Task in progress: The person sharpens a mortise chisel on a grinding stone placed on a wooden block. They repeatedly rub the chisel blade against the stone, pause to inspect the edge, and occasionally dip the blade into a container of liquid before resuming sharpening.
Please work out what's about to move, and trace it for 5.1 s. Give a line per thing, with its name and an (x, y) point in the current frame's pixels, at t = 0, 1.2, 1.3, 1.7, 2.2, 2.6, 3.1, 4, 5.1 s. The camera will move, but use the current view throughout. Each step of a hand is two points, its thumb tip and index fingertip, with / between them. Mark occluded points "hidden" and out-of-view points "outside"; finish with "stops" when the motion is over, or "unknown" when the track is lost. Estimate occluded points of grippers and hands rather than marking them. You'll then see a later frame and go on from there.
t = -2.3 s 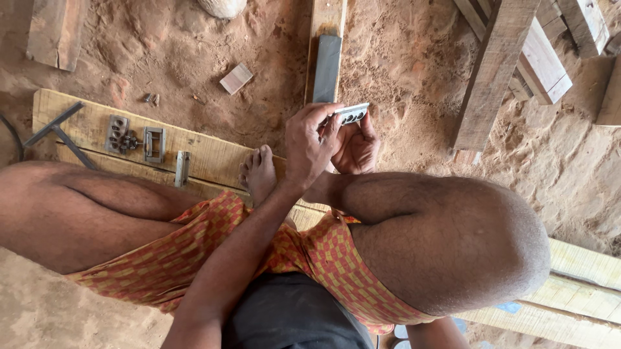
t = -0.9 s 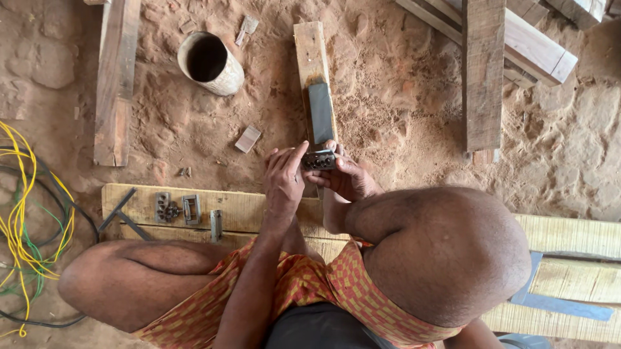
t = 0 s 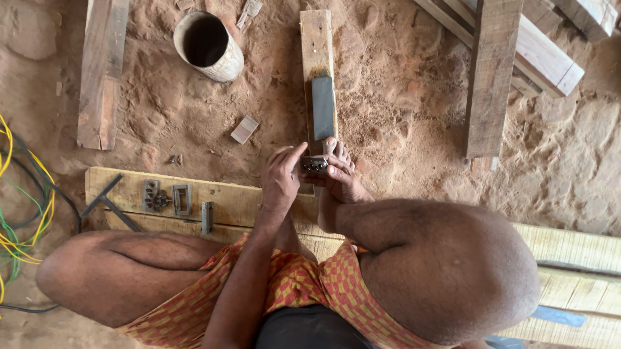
metal blade in holder with holes: (313, 165) (317, 165) (317, 164) (330, 142) (350, 108) (357, 111) (367, 114) (360, 124) (344, 129)
left hand: (294, 162)/(304, 146) (217, 59)/(218, 58) (214, 57)/(215, 58) (324, 105)/(325, 94) (399, 109)/(366, 81) (380, 112)/(351, 82) (352, 120)/(346, 99) (338, 131)/(337, 119) (317, 136)/(319, 119)
right hand: (329, 167)/(313, 159) (318, 182)/(320, 162) (321, 180)/(321, 161) (342, 121)/(325, 123) (363, 108)/(346, 109) (378, 94)/(358, 95) (393, 105)/(362, 113) (383, 114)/(350, 116) (364, 126)/(336, 123)

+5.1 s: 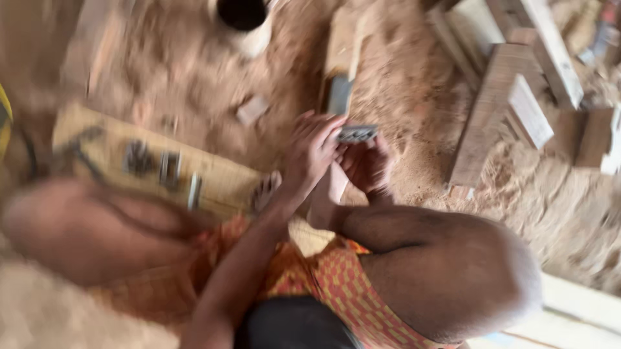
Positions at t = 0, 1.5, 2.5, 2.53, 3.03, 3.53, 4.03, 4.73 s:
metal blade in holder with holes: (356, 134) (307, 141) (309, 142) (310, 142) (310, 143) (312, 144) (319, 147) (324, 150)
left hand: (331, 134)/(338, 118) (301, 138)/(320, 126) (306, 139)/(317, 128) (306, 139)/(317, 127) (306, 137)/(309, 125) (305, 141)/(317, 132) (310, 143)/(318, 134) (309, 146)/(314, 139)
right hand: (373, 135)/(347, 127) (310, 151)/(308, 141) (314, 146)/(310, 140) (315, 146)/(310, 140) (316, 147)/(311, 140) (320, 149)/(315, 141) (335, 154)/(322, 148) (469, 197)/(456, 200)

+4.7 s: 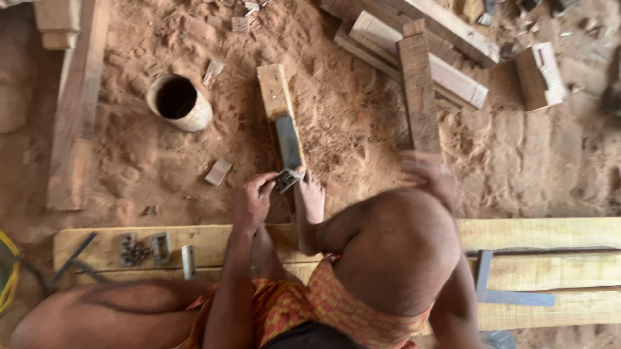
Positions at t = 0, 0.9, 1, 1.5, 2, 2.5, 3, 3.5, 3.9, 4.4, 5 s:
metal blade in holder with holes: (287, 180) (304, 192) (302, 192) (302, 190) (303, 187) (301, 186) (300, 186) (300, 185) (289, 176) (298, 141) (298, 145)
left hand: (273, 181)/(276, 174) (290, 190)/(295, 182) (289, 189)/(295, 181) (286, 190)/(295, 176) (285, 184)/(283, 166) (284, 184)/(281, 165) (284, 184)/(284, 169) (284, 183)/(283, 168) (284, 182)/(281, 167) (321, 172)/(299, 146) (328, 175)/(297, 148)
right hand: (419, 170)/(409, 178) (354, 218)/(344, 215) (345, 208)/(334, 205) (322, 194)/(307, 187) (322, 190)/(303, 181) (321, 186)/(302, 185) (318, 187)/(300, 182) (319, 184)/(297, 183) (309, 183)/(301, 172) (307, 162)/(295, 137) (302, 164)/(296, 144)

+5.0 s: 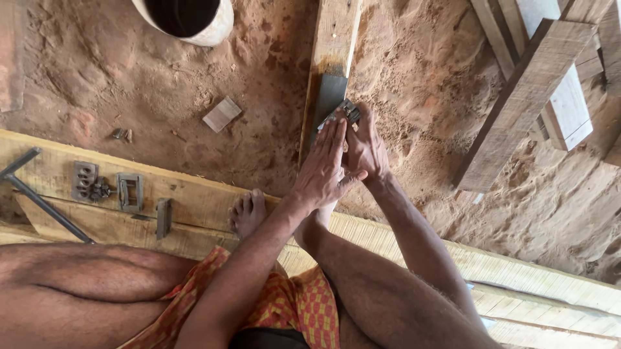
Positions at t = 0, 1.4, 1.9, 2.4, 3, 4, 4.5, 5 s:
metal blade in holder with holes: (343, 113) (354, 91) (356, 91) (360, 85) (330, 142) (326, 153) (325, 152) (327, 147)
left hand: (366, 175)/(341, 120) (367, 157)/(344, 92) (371, 153)/(350, 89) (369, 150)/(348, 86) (354, 189)/(331, 128) (351, 199)/(328, 139) (345, 199)/(327, 141) (349, 196)/(327, 134)
right hand: (335, 134)/(340, 108) (351, 118)/(348, 109) (354, 123)/(353, 105) (347, 118)/(352, 98) (334, 146)/(331, 123) (340, 155)/(324, 132) (323, 155)/(326, 132) (318, 155)/(322, 126)

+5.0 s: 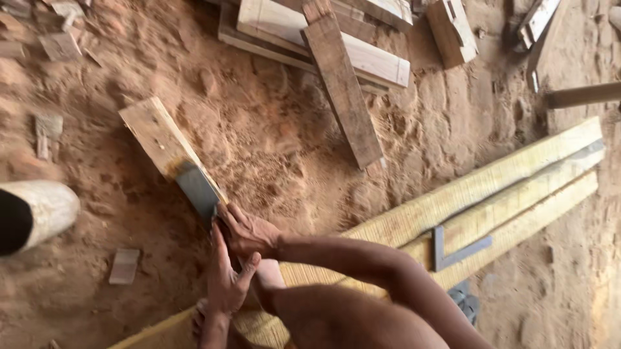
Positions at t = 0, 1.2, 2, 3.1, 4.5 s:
metal blade in holder with holes: (218, 217) (215, 159) (227, 207) (215, 159) (219, 178)
left hand: (253, 244)/(210, 208) (247, 194)/(203, 161) (263, 234)/(216, 204) (253, 199)/(206, 167) (239, 195)/(202, 167)
right hand: (222, 226)/(205, 203) (237, 175)/(218, 167) (240, 211)/(224, 203) (236, 179)/(224, 172) (236, 189)/(226, 177)

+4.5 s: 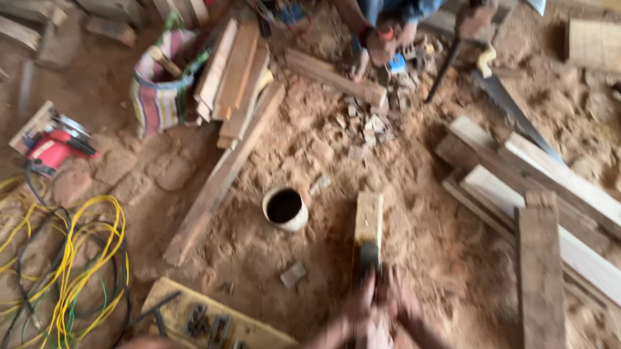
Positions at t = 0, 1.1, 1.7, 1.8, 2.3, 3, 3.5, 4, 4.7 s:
metal blade in holder with holes: (378, 276) (392, 252) (388, 269) (376, 302) (372, 308) hidden hidden hidden hidden
left hand: (388, 299)/(375, 260) (407, 296)/(384, 251) (403, 312)/(384, 262) (401, 343)/(376, 286) (393, 344)/(371, 290) (416, 283)/(392, 238) (411, 283)/(393, 242) (408, 284)/(388, 245) (390, 294)/(381, 264)
right hand: (382, 296)/(381, 281) (383, 276)/(380, 257) (386, 295)/(383, 281) (388, 317)/(374, 295) (375, 326)/(369, 304) (402, 272)/(399, 260) (403, 270)/(401, 257) (398, 269)/(398, 255) (378, 287)/(378, 271)

